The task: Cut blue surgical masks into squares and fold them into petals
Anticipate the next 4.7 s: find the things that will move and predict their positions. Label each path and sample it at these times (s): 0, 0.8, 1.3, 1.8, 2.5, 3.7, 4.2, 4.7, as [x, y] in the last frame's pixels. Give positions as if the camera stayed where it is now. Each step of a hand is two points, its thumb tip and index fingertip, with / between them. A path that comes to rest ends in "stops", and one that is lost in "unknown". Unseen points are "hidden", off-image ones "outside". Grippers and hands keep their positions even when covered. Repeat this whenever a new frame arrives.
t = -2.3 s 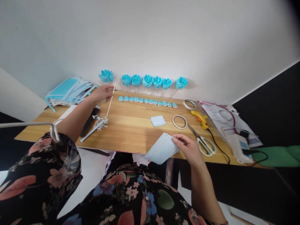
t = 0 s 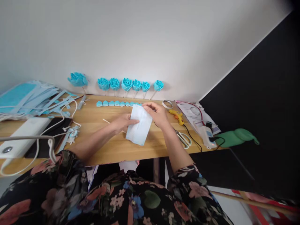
light blue surgical mask: [140, 125] [133, 112] [140, 114] [139, 103] [123, 105] [121, 105] [119, 103] [115, 96]
white-handled scissors: [182, 138] [182, 138] [182, 138] [182, 138] [182, 138] [179, 136] [191, 132] [149, 123]
left hand: [141, 119]/[141, 117] [134, 115]/[133, 111] [132, 113]/[131, 113] [128, 107]/[131, 108] [130, 109]/[133, 108] [126, 103]/[132, 107] [131, 107]/[129, 108] [128, 102]/[124, 109]
right hand: [145, 106]/[143, 107] [139, 106]/[140, 109] [154, 103]/[154, 109] [158, 105]/[155, 111] [170, 131]/[167, 128] [182, 140]/[179, 135] [188, 135]/[186, 129] [153, 127]/[142, 118]

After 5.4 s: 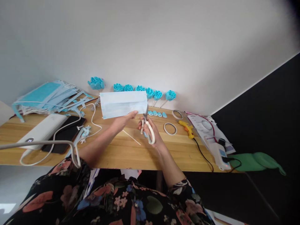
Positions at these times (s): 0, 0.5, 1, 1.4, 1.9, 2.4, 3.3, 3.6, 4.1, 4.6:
light blue surgical mask: [124, 104] [126, 106] [126, 106] [126, 107] [125, 107] [125, 107] [129, 110] stops
right hand: [143, 125]/[141, 119] [145, 126]/[142, 120] [146, 126]/[142, 121] [146, 126]/[142, 121] [145, 125]/[142, 121] [144, 125]/[141, 121] [146, 124]/[144, 125] [146, 124]/[145, 127] [143, 124]/[146, 128] [148, 123]/[146, 124]

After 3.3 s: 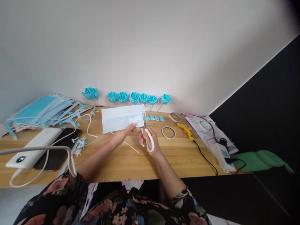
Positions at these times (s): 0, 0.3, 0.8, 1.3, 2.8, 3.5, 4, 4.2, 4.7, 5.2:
light blue surgical mask: [123, 118] [123, 118] [125, 118] [126, 118] [127, 119] [130, 121] [130, 121] [131, 121] [132, 122] [129, 118]
right hand: [142, 131]/[141, 132] [142, 131]/[141, 133] [139, 131]/[142, 135] [144, 130]/[142, 130] [143, 129]/[144, 134] [147, 129]/[145, 131] [147, 128]/[146, 132] [147, 128]/[146, 131] [147, 128]/[146, 131] [144, 128]/[144, 130]

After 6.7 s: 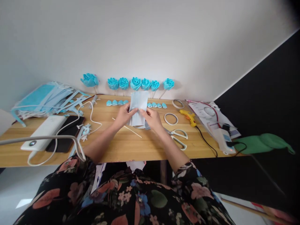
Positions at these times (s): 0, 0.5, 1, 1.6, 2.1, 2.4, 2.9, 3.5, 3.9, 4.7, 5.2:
light blue surgical mask: [139, 108] [138, 108] [136, 109] [138, 117] [139, 113] [140, 118] [146, 112] [147, 113] [143, 105] [136, 99] [139, 100]
left hand: [139, 109]/[136, 106] [128, 101]/[128, 107] [130, 101]/[130, 104] [132, 103]/[128, 111] [134, 103]/[130, 110] [138, 107]/[137, 113] [139, 113]/[137, 114] [144, 120]/[143, 114] [141, 113]/[139, 112] [139, 109]/[137, 108] [129, 100]/[128, 107]
right hand: [141, 109]/[143, 116] [151, 103]/[152, 111] [143, 107]/[146, 114] [150, 102]/[152, 112] [153, 101]/[149, 107] [146, 106]/[144, 103] [159, 100]/[157, 102] [160, 99]/[158, 102] [158, 98]/[149, 97] [144, 105]/[145, 113] [149, 103]/[151, 112]

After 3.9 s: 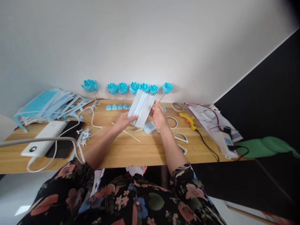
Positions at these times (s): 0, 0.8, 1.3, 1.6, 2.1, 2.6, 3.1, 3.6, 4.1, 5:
light blue surgical mask: [142, 109] [135, 103] [137, 103] [139, 107] [136, 114] [136, 117] [136, 117] [137, 120] [138, 123] [138, 115]
narrow light blue mask strip: [136, 129] [135, 127] [139, 127] [141, 127] [140, 139] stops
left hand: [140, 117]/[137, 116] [138, 112]/[136, 112] [127, 104]/[126, 111] [130, 106]/[129, 112] [130, 105]/[128, 111] [127, 105]/[122, 113] [131, 107]/[129, 113] [136, 111]/[135, 115] [138, 115]/[138, 114] [140, 120]/[139, 118]
right hand: [155, 102]/[147, 100] [142, 109]/[144, 116] [148, 106]/[150, 116] [147, 106]/[147, 109] [143, 109]/[143, 113] [148, 106]/[151, 116] [147, 107]/[147, 114] [147, 108]/[144, 109] [136, 109]/[138, 111] [133, 99]/[136, 103]

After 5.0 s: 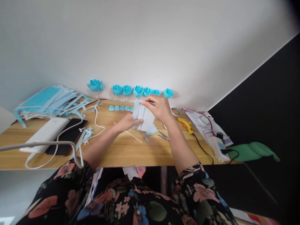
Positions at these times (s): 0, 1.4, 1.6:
light blue surgical mask: [143, 116] [133, 107] [132, 107]
left hand: [144, 121]/[143, 120] [137, 110]/[135, 108] [137, 111]/[135, 108]
right hand: [141, 101]/[143, 105] [144, 115]/[145, 109] [140, 135]/[136, 128]

